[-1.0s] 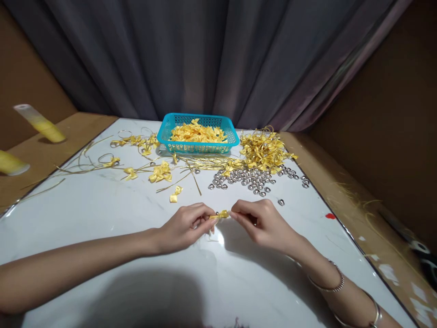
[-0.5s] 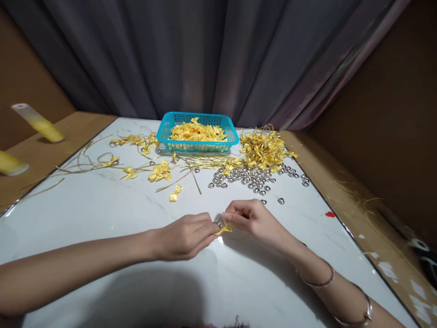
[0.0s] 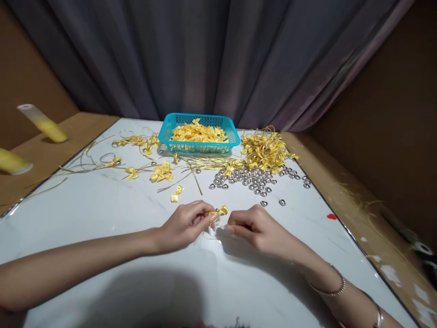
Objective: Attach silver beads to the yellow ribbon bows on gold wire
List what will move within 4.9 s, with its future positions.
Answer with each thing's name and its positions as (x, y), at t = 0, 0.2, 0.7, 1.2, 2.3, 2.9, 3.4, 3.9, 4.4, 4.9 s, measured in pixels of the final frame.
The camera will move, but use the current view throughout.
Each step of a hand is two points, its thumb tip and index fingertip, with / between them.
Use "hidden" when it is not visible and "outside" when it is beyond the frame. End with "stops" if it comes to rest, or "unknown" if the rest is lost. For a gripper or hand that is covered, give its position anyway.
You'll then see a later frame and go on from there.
yellow ribbon bow with gold loop and silver bead: (219, 212) (219, 214) (219, 210) (220, 209) (221, 208) (219, 207) (220, 221) (226, 235) (223, 243) (218, 242)
needle with thin yellow thread: hidden hidden hidden hidden hidden hidden hidden (229, 206) (270, 183) hidden
left hand: (215, 217)/(215, 221) (216, 215)/(216, 219) (218, 212)/(218, 218) (219, 211)/(219, 216) (223, 206)/(220, 213) (223, 208)/(217, 214) (223, 224)/(218, 227) (226, 238)/(220, 240) (225, 249)/(216, 249) (222, 245)/(212, 246)
right hand: (229, 227)/(237, 241) (226, 235)/(220, 237) (214, 226)/(218, 229) (215, 224)/(214, 233) (217, 218)/(217, 235) (215, 219)/(224, 228) (221, 216)/(229, 198) (228, 208)/(235, 183) (283, 164)/(302, 154) (285, 174)/(294, 167)

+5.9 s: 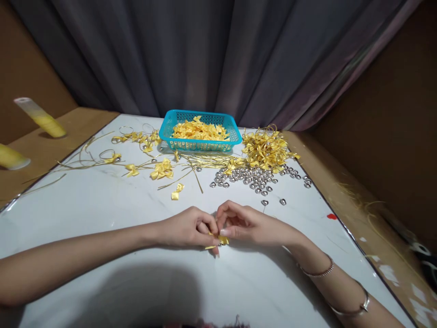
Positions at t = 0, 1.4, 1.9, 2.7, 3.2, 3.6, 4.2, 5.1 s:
yellow ribbon bow with gold loop and silver bead: (219, 241) (220, 235) (220, 233) (220, 240) (221, 238) (218, 235) (216, 229) (213, 220)
black thread snips: hidden hidden hidden hidden hidden hidden (277, 226) (239, 240)
left hand: (223, 246)/(215, 244) (223, 235)/(217, 241) (224, 227)/(215, 240) (225, 233)/(220, 236) (223, 238)/(223, 232) (221, 232)/(222, 229) (222, 222)/(219, 224) (220, 212)/(225, 217)
right hand: (221, 232)/(218, 227) (229, 216)/(237, 228) (229, 214)/(230, 226) (229, 216)/(230, 226) (236, 216)/(231, 225) (237, 205)/(231, 215) (283, 231)/(273, 222) (231, 237)/(229, 243)

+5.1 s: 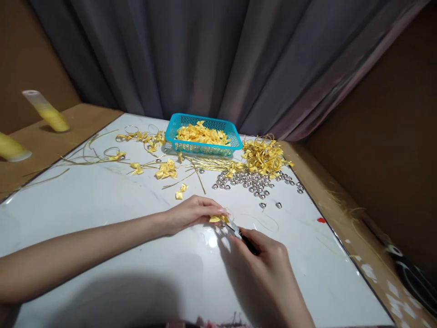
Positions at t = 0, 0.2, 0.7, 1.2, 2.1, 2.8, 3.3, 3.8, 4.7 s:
yellow ribbon bow with gold loop and silver bead: (218, 219) (216, 220) (214, 220) (218, 217) (215, 218) (216, 218) (222, 215) (219, 212) (226, 202)
black thread snips: (242, 238) (235, 234) (232, 233) (244, 240) (233, 230) (235, 230) (274, 236) hidden hidden
left hand: (225, 211)/(229, 216) (225, 212)/(230, 216) (226, 213)/(230, 218) (224, 210)/(230, 213) (225, 212)/(229, 216) (225, 212)/(229, 216) (222, 200)/(223, 204) (212, 127)/(192, 157) (223, 202)/(229, 205)
right hand: (235, 234)/(232, 241) (229, 231)/(224, 236) (226, 228)/(221, 234) (235, 237)/(236, 246) (226, 225)/(224, 234) (227, 223)/(220, 226) (267, 233)/(266, 230) (228, 213)/(224, 215) (229, 207)/(234, 200)

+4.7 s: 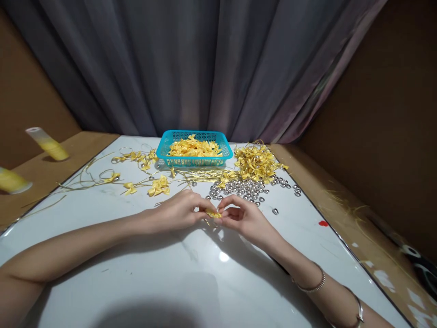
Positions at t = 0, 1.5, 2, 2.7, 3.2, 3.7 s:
left hand: (211, 215)/(218, 218) (216, 236)/(219, 206) (217, 224)/(221, 219) (214, 228)/(218, 226) (212, 206)/(216, 213) (212, 210)/(214, 215)
right hand: (216, 220)/(222, 211) (223, 204)/(217, 207) (229, 209)/(232, 216) (230, 207)/(232, 218) (224, 208)/(225, 195) (227, 210)/(219, 202)

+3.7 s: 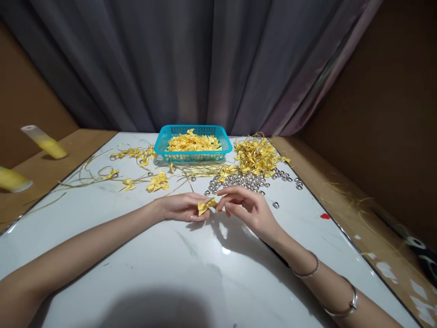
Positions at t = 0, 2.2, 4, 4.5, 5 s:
needle with thin yellow thread: hidden (215, 212) (215, 209) (216, 212) (221, 200)
left hand: (211, 204)/(213, 210) (210, 207)/(206, 215) (210, 205)/(207, 214) (209, 208)/(208, 210) (215, 225)/(223, 198)

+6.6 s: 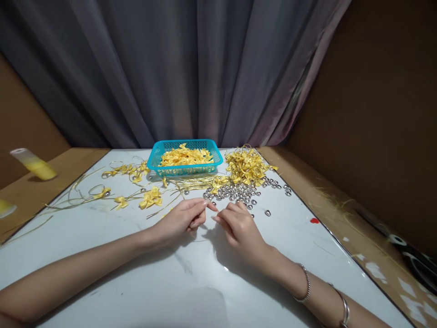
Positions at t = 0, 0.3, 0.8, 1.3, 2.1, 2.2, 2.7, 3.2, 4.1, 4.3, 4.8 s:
needle with thin yellow thread: (210, 210) (216, 223) (215, 216) (214, 219) (214, 212) (214, 212) (214, 211) (218, 216) (215, 220) stops
left hand: (211, 200)/(216, 211) (214, 225)/(217, 229) (216, 215)/(213, 225) (215, 213)/(213, 220) (212, 213)/(213, 220) (212, 213)/(213, 219) (212, 212)/(213, 221) (214, 218)/(216, 210) (211, 222)/(217, 224) stops
right hand: (218, 216)/(221, 231) (220, 219)/(221, 231) (213, 223)/(208, 224) (214, 220)/(218, 230) (222, 216)/(212, 218) (222, 214)/(214, 216) (222, 215)/(212, 215) (223, 217)/(217, 220) (220, 222)/(217, 226) stops

